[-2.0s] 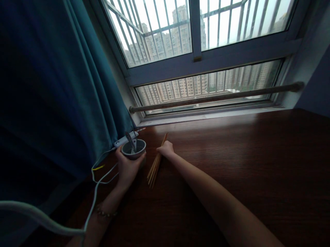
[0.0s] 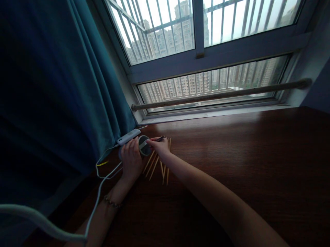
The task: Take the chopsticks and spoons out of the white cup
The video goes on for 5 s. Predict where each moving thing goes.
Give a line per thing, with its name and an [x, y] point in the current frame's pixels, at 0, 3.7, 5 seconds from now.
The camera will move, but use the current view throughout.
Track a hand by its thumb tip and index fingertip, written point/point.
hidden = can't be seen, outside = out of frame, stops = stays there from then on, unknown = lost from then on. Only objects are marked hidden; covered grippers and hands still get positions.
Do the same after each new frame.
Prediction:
white spoon: [144, 144] [166, 154] [166, 154]
left hand: [144, 151]/[139, 140] [167, 164]/[167, 155] [169, 170]/[174, 167]
right hand: [146, 140]/[148, 141] [172, 141]/[172, 141] [176, 140]/[178, 139]

